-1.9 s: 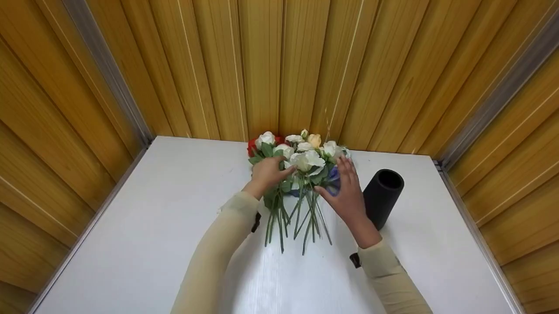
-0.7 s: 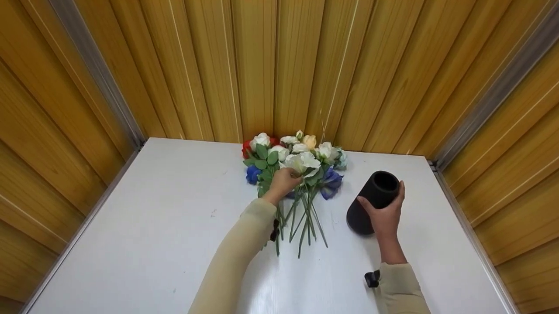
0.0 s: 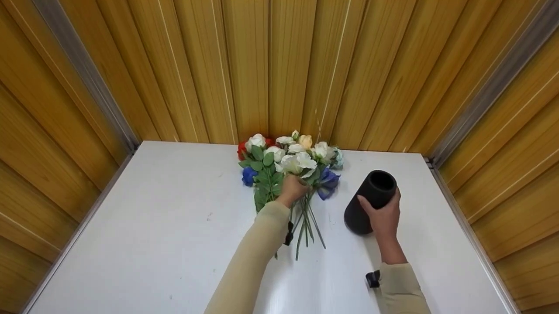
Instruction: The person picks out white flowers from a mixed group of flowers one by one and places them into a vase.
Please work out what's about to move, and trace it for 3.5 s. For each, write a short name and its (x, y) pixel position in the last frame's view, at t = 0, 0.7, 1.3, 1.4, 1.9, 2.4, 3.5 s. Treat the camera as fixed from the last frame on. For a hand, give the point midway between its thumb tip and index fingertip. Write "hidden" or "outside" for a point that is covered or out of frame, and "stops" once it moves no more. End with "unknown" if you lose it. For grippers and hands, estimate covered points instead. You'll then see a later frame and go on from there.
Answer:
single white rose with leafy stem: (322, 151) (322, 151) (323, 149) (323, 149) (324, 147) (327, 137) (327, 113)

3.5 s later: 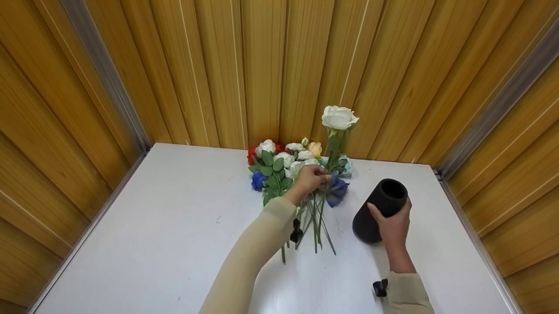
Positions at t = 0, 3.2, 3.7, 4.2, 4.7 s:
single white rose with leafy stem: (339, 120) hidden (397, 136) (400, 140) (403, 143)

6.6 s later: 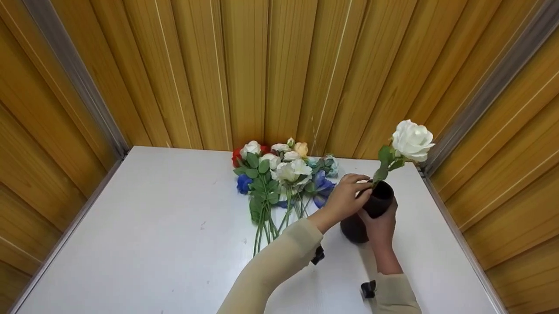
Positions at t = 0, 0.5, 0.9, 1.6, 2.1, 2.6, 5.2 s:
single white rose with leafy stem: (411, 142) (417, 131) stops
left hand: (378, 190) (332, 176) (303, 187) (300, 199) stops

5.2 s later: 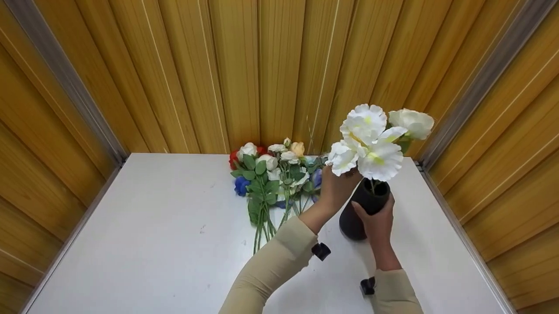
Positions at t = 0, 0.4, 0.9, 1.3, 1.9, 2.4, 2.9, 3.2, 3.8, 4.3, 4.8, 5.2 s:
white ruffled iris: hidden (370, 153) (385, 164) (393, 174) (395, 183) stops

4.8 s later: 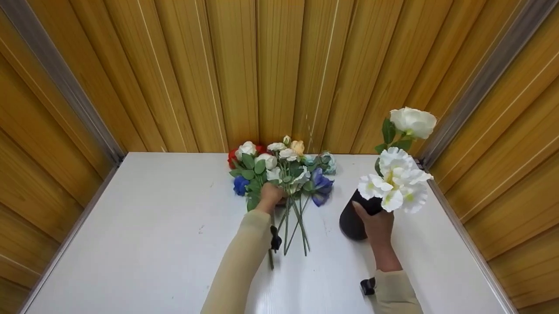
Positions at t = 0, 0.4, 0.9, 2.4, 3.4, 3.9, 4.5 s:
white flower spray with two blooms and bud: (285, 152) (284, 151) (285, 150) (297, 129) (313, 106) (323, 93) (327, 81)
left hand: (285, 196) (287, 198) (288, 195) (299, 182) (312, 171) (326, 166) (345, 157)

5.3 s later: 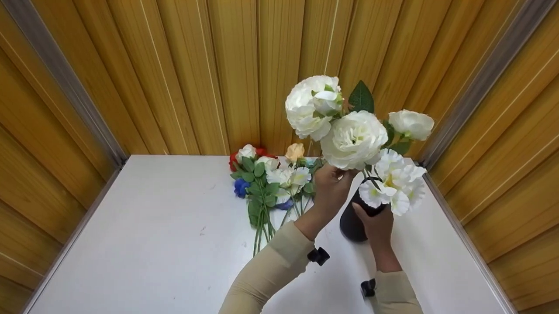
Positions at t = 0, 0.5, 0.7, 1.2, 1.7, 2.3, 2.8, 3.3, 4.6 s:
white flower spray with two blooms and bud: (339, 127) (346, 134) (342, 133) (344, 128) (372, 137) (399, 158) (404, 166) (396, 166) (396, 166)
left hand: (363, 166) (368, 177) (367, 177) (368, 178) (368, 186) (379, 193) (381, 197) (378, 193) (308, 186)

